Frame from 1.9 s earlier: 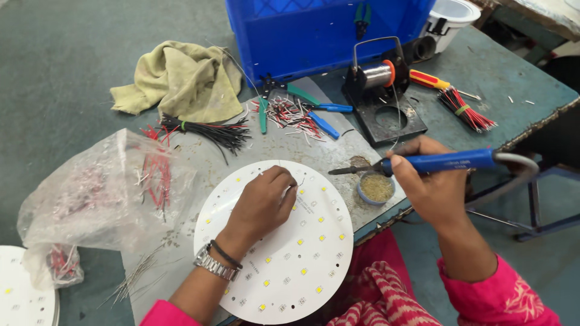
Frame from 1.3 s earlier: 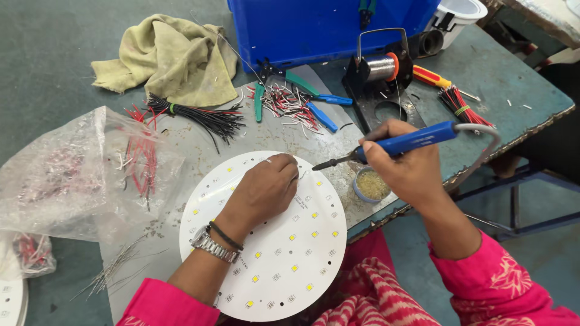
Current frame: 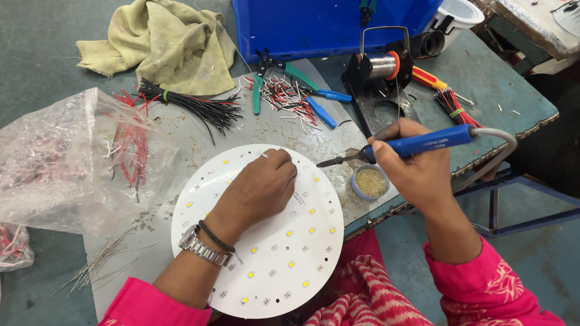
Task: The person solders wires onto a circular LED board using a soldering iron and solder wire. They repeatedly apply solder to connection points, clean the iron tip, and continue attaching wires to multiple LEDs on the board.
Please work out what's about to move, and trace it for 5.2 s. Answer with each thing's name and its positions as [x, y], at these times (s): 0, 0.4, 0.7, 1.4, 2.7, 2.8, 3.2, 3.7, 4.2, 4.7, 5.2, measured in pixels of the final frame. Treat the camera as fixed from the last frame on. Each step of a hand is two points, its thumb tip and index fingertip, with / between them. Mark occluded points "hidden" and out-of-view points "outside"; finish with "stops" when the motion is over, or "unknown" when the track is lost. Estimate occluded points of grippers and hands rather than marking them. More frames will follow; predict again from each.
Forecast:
blue soldering iron: [408, 147] [433, 175] [428, 178] [426, 179] [437, 181] [438, 180] [448, 194] [439, 205] [440, 203] [453, 201] [453, 200]
strand of solder wire: [297, 167] [322, 195] [322, 197] [312, 194] [321, 202] [319, 202] [320, 210] [326, 214] [327, 214] [316, 211] [317, 195]
left hand: [293, 179]/[289, 179] [314, 204]/[311, 203] [315, 205]/[311, 203] [308, 199]/[303, 196] [316, 206]/[311, 204] [316, 206]/[311, 204] [313, 214]/[311, 212] [320, 217]/[312, 217] [321, 216]/[314, 216] [310, 213]/[306, 211] [312, 199]/[307, 198]
right hand: [377, 145]/[378, 144] [396, 170]/[396, 170] [392, 175]/[390, 174] [392, 175]/[390, 174] [404, 175]/[404, 174] [405, 173]/[405, 172] [417, 188]/[415, 185] [406, 199]/[405, 195] [407, 198]/[407, 193] [419, 195]/[416, 190] [424, 192]/[422, 190]

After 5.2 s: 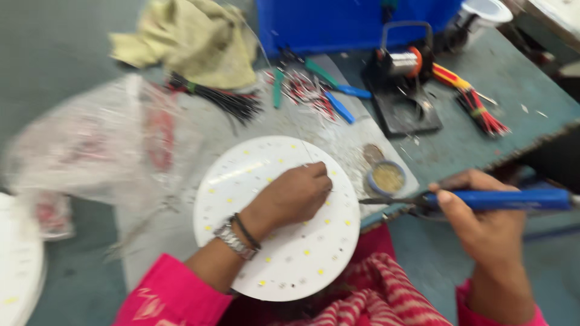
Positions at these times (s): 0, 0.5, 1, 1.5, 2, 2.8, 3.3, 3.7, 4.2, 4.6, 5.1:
blue soldering iron: [471, 200] [386, 161] [363, 189] [430, 191] [400, 165] [357, 147] [350, 148] [352, 146] [359, 150] [353, 147] [354, 151]
strand of solder wire: [332, 190] [354, 169] [316, 201] [257, 175] [232, 187] [255, 194] [255, 193] [236, 192] [235, 196] stops
left hand: [327, 193]/[322, 193] [344, 180]/[343, 178] [309, 211]/[305, 207] [248, 182]/[240, 184] [222, 192]/[218, 190] [244, 205]/[240, 199] [247, 202]/[243, 196] [226, 198]/[219, 198] [225, 205]/[216, 200] [226, 209]/[216, 204] [229, 208]/[218, 204]
right hand: [441, 191]/[439, 189] [367, 180]/[381, 161] [333, 201]/[350, 183] [411, 192]/[422, 174] [382, 171]/[390, 147] [322, 150]/[329, 151] [317, 151]/[325, 152] [322, 147]/[327, 147] [326, 150]/[331, 149] [320, 150]/[327, 149] [322, 154]/[328, 153]

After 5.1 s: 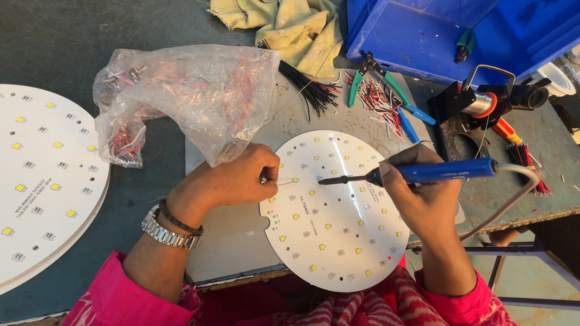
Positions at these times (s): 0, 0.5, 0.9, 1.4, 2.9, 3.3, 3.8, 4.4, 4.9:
blue soldering iron: [419, 173] [428, 173] [415, 181] [398, 183] [399, 183] [417, 177] [387, 169] [368, 168] [389, 169]
strand of solder wire: [285, 184] [284, 191] [281, 194] [281, 195] [275, 193] [271, 190] [268, 181] [268, 179] [265, 170]
left hand: [274, 191]/[263, 184] [269, 195]/[263, 189] [267, 197]/[263, 191] [267, 199]/[262, 192] [261, 195]/[258, 189] [256, 189]/[252, 185] [252, 184]/[250, 177] [254, 183]/[251, 178] [254, 175]/[250, 168]
right hand: [385, 166]/[390, 167] [395, 164]/[400, 167] [379, 173]/[385, 173] [361, 178]/[368, 178] [365, 179]/[370, 179] [385, 165]/[389, 167] [355, 163]/[360, 163] [334, 165]/[341, 164] [358, 163]/[363, 162]

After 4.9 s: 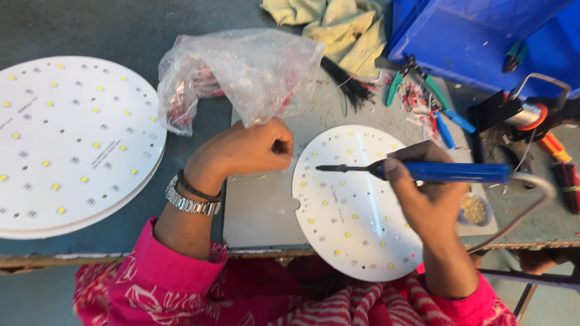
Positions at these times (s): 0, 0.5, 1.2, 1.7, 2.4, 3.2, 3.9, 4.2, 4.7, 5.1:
blue soldering iron: [423, 170] [457, 207] [449, 210] [447, 212] [445, 212] [448, 213] [450, 213] [461, 218] [457, 229] [446, 230]
strand of solder wire: [298, 159] [312, 205] [332, 208] [331, 208] [317, 207] [321, 220] [321, 220] stops
left hand: [288, 163]/[284, 156] [304, 215]/[298, 212] [323, 216]/[317, 212] [323, 215]/[317, 213] [311, 215]/[304, 212] [313, 230]/[306, 226] [313, 230]/[307, 227] [314, 231]/[308, 227] stops
right hand: [391, 162]/[396, 161] [425, 191]/[430, 195] [412, 198]/[417, 199] [408, 201]/[414, 202] [407, 201]/[412, 202] [409, 202]/[414, 201] [412, 203]/[417, 202] [421, 204]/[426, 205] [420, 219]/[423, 216] [406, 222]/[409, 219]

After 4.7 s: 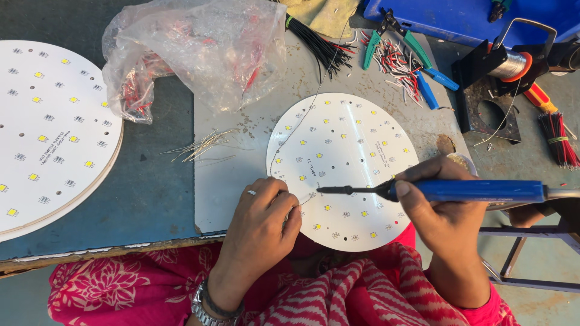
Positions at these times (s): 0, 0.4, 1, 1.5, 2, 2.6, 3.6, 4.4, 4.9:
blue soldering iron: [441, 190] [430, 193] [430, 193] [442, 197] [431, 208] [430, 207] [424, 209] [429, 212] [431, 213]
strand of solder wire: [307, 199] [305, 200] [304, 197] [302, 197] [298, 216] [293, 209] [290, 205] stops
left hand: [298, 210]/[292, 207] [301, 209]/[293, 204] [297, 206]/[290, 202] [293, 206]/[289, 201] [291, 227]/[283, 224] [288, 221]/[281, 216] [284, 214]/[281, 208] stops
right hand: [403, 184]/[407, 181] [390, 189]/[392, 185] [391, 188]/[393, 183] [403, 191]/[405, 186] [392, 204]/[394, 198] [391, 202]/[393, 196] [382, 205]/[386, 198] [385, 207]/[389, 200] [386, 208]/[391, 201]

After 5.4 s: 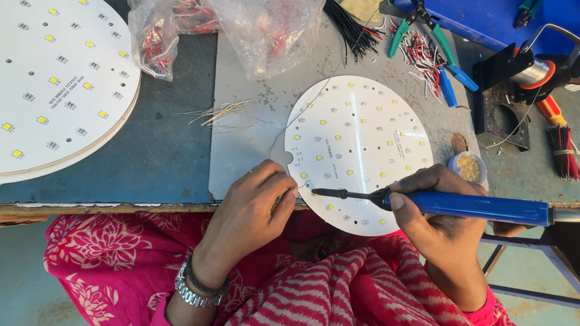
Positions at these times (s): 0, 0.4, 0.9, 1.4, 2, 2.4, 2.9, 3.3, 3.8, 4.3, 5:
blue soldering iron: [441, 203] [441, 206] [444, 203] [459, 200] [434, 182] [420, 180] [418, 177] [407, 188] [457, 198] [483, 209] [481, 204]
strand of solder wire: [302, 187] [302, 186] [301, 186] [303, 185] [364, 190] [368, 196] [365, 199] [357, 200] [321, 199] [316, 207] [342, 194]
left hand: [294, 194]/[290, 190] [294, 194]/[290, 190] [293, 194]/[289, 190] [295, 194]/[292, 189] [351, 198]/[346, 191] [359, 205]/[359, 198] [353, 207]/[345, 201] [343, 207]/[338, 203] [310, 211]/[303, 212] [303, 222]/[296, 221] [328, 209]/[321, 209]
right hand: [396, 195]/[402, 189] [397, 198]/[401, 191] [400, 193]/[404, 186] [416, 185]/[423, 184] [398, 187]/[421, 169] [375, 198]/[407, 173] [373, 208]/[413, 188] [370, 205]/[395, 194] [440, 201]/[457, 180] [488, 204]/[475, 197] [451, 194]/[449, 188]

